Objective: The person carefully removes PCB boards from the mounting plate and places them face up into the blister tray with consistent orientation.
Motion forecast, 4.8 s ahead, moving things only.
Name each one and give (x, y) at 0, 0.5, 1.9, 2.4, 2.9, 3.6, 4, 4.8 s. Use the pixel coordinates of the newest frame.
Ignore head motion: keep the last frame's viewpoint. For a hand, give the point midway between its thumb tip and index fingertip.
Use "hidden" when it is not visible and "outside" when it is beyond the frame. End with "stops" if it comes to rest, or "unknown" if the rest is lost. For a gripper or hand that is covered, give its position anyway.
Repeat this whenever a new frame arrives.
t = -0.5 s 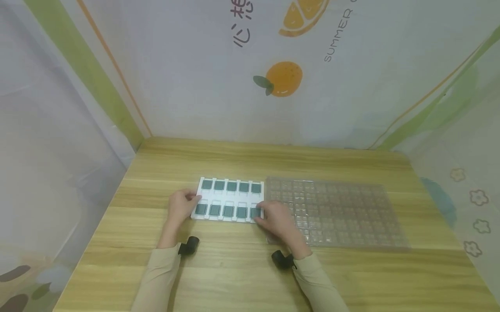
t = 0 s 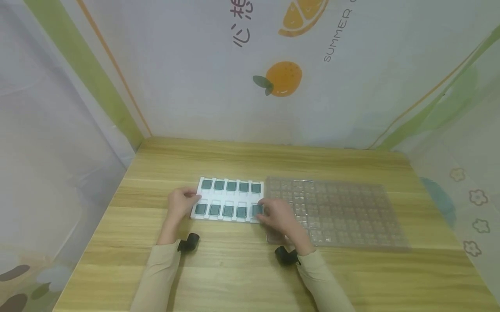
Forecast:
small green square PCB: (258, 210) (267, 199) (275, 182) stops
right hand: (254, 211) (262, 200) (272, 182) (272, 182) (272, 183) (270, 186) (267, 189) (257, 199)

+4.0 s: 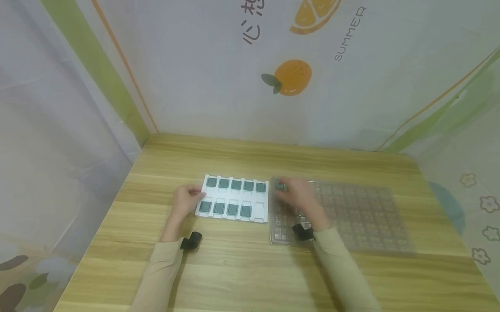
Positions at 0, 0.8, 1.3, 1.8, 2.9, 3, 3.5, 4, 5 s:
small green square PCB: (246, 211) (246, 211) (246, 211) (246, 211) (246, 210) (246, 210) (248, 209) (253, 207) (271, 202)
right hand: (272, 189) (262, 199) (253, 205) (247, 210) (244, 211) (244, 211) (245, 210) (251, 208) (267, 204)

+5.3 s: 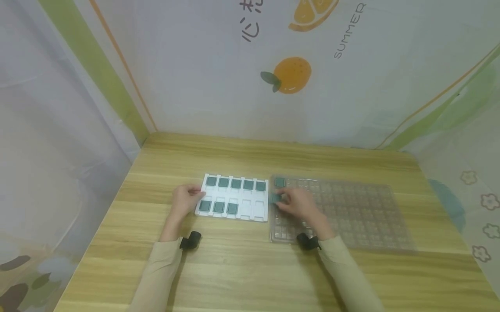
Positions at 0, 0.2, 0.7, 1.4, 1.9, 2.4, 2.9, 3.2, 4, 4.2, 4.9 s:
small green square PCB: (274, 198) (279, 196) (289, 186) stops
right hand: (273, 199) (276, 198) (287, 187) (290, 183) (291, 183) (291, 183) (284, 187) (280, 190) (267, 194) (263, 196) (250, 201)

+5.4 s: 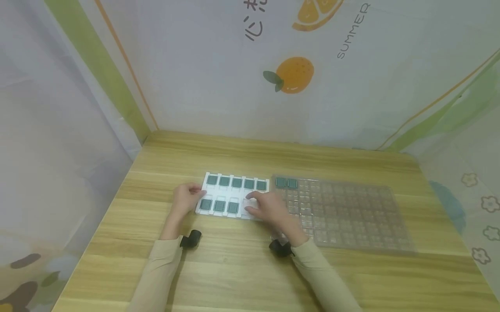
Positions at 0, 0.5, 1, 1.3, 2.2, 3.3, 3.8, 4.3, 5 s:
small green square PCB: (233, 207) (233, 207) (233, 207) (233, 207) (235, 204) (258, 192) (272, 187) (292, 182) (304, 182)
right hand: (243, 204) (232, 208) (230, 209) (229, 208) (231, 204) (254, 194) (267, 188) (288, 183) (302, 183)

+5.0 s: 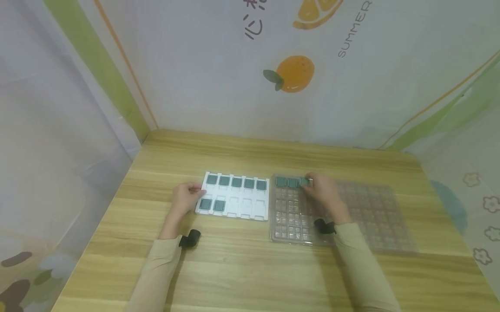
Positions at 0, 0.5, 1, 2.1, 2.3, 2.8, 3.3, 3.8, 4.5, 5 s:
right hand: (302, 182) (302, 183) (303, 184) (288, 185) (283, 187) (276, 188) (269, 190) (258, 193) (246, 196) (234, 200)

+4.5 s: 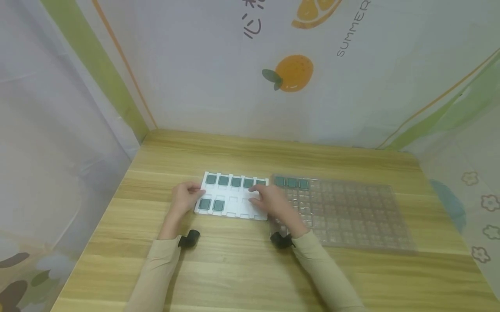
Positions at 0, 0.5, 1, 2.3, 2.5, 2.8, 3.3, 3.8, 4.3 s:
small green square PCB: (218, 205) (218, 205) (218, 205) (219, 204) (218, 204) (219, 204) (224, 203) (237, 197) (249, 191)
right hand: (245, 196) (234, 200) (222, 204) (216, 205) (217, 206) (217, 206) (223, 203) (235, 197) (247, 193)

